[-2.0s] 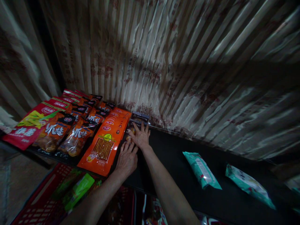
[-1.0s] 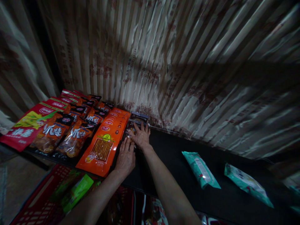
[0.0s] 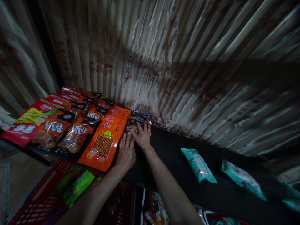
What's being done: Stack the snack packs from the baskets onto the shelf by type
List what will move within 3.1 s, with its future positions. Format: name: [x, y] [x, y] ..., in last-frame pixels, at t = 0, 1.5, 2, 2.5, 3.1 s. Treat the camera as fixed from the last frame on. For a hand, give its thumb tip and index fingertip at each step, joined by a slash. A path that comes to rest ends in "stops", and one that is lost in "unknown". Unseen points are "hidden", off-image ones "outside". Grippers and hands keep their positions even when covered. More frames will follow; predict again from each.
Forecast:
dark brown snack pack with checkered top: [134, 127] [136, 134] stops

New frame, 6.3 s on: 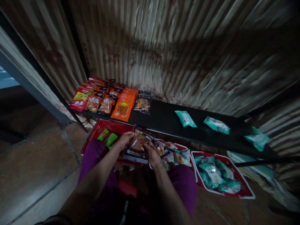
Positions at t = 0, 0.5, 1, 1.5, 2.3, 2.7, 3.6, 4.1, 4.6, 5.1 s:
dark brown snack pack with checkered top: [138, 146] [142, 148] [154, 139] [152, 132] [152, 138] [149, 141] [147, 155] [151, 143] [157, 135] [155, 131]
left hand: [136, 133]/[136, 135] [139, 133]/[139, 136] [137, 141]/[139, 143] [139, 138]/[139, 135] [136, 121]/[136, 124] [136, 117]/[137, 122] [145, 128]/[143, 131] [144, 141]/[144, 140] [143, 143]/[145, 144] [141, 138]/[144, 140]
right hand: [145, 144]/[146, 142] [158, 135]/[158, 134] [174, 136]/[171, 138] [165, 141]/[166, 143] [149, 157]/[153, 155] [143, 164]/[146, 159] [166, 136]/[166, 137] [171, 129]/[171, 133] [176, 125]/[176, 128] [166, 133]/[169, 134]

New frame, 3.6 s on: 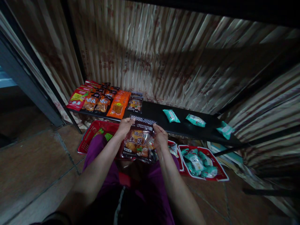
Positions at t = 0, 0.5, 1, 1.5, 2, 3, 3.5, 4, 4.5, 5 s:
dark brown snack pack with checkered top: [139, 140] [142, 131] [147, 125] [145, 122] [145, 124] [141, 121] [142, 121] [140, 122] [136, 125] [139, 134]
left hand: [137, 118]/[136, 122] [136, 128]/[137, 129] [136, 131]/[137, 132] [134, 128]/[136, 130] [135, 129]/[136, 132] [132, 129]/[133, 129] [134, 131]/[131, 122] [136, 127]/[139, 124] [133, 128]/[133, 126] [133, 132]/[136, 131]
right hand: [153, 124]/[154, 126] [157, 120]/[158, 123] [162, 117]/[162, 120] [154, 124]/[156, 124] [153, 123]/[156, 125] [151, 127]/[149, 127] [151, 128]/[150, 127] [143, 130]/[140, 129] [134, 137]/[132, 133] [150, 125]/[150, 125]

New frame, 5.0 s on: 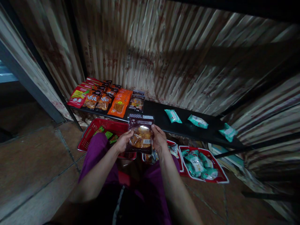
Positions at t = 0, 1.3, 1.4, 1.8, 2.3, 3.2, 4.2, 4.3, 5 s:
dark brown snack pack with checkered top: [140, 134] [142, 135] [142, 136] [142, 136] [139, 128] [146, 122] [148, 122] [149, 122] [148, 130]
left hand: [134, 132]/[136, 130] [133, 131]/[132, 131] [134, 132]/[133, 131] [133, 131]/[132, 130] [132, 124]/[130, 124] [137, 132]/[138, 124] [139, 138]/[139, 125] [140, 140]/[141, 126] [144, 151]/[151, 143]
right hand: [151, 125]/[151, 125] [155, 127]/[156, 127] [155, 127]/[156, 127] [154, 129]/[156, 126] [150, 136]/[150, 133] [151, 136]/[154, 136] [148, 136]/[151, 128] [147, 135]/[151, 128] [151, 135]/[147, 133]

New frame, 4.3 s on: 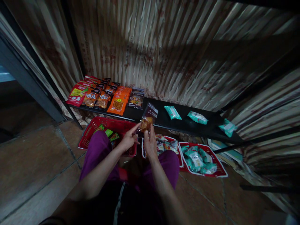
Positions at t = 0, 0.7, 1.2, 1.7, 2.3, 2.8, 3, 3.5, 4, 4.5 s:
dark brown snack pack with checkered top: [148, 119] [147, 126] [147, 128] [142, 128] [140, 127] [138, 115] [138, 110] [138, 103] stops
left hand: [139, 136]/[140, 123] [143, 147]/[151, 140] [133, 129]/[133, 127] [135, 124]/[136, 127] [132, 120]/[133, 126] unknown
right hand: [147, 131]/[151, 124] [150, 132]/[146, 129] [152, 132]/[147, 132] [148, 132]/[145, 132] [146, 128]/[144, 129] [145, 116]/[143, 117] [145, 111]/[143, 113] [143, 104]/[141, 107] [142, 106]/[141, 108] [142, 105]/[145, 106]

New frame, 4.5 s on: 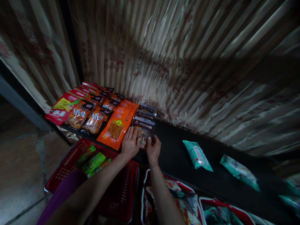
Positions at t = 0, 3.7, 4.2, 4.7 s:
right hand: [150, 137]/[154, 135] [151, 127]/[150, 124] unknown

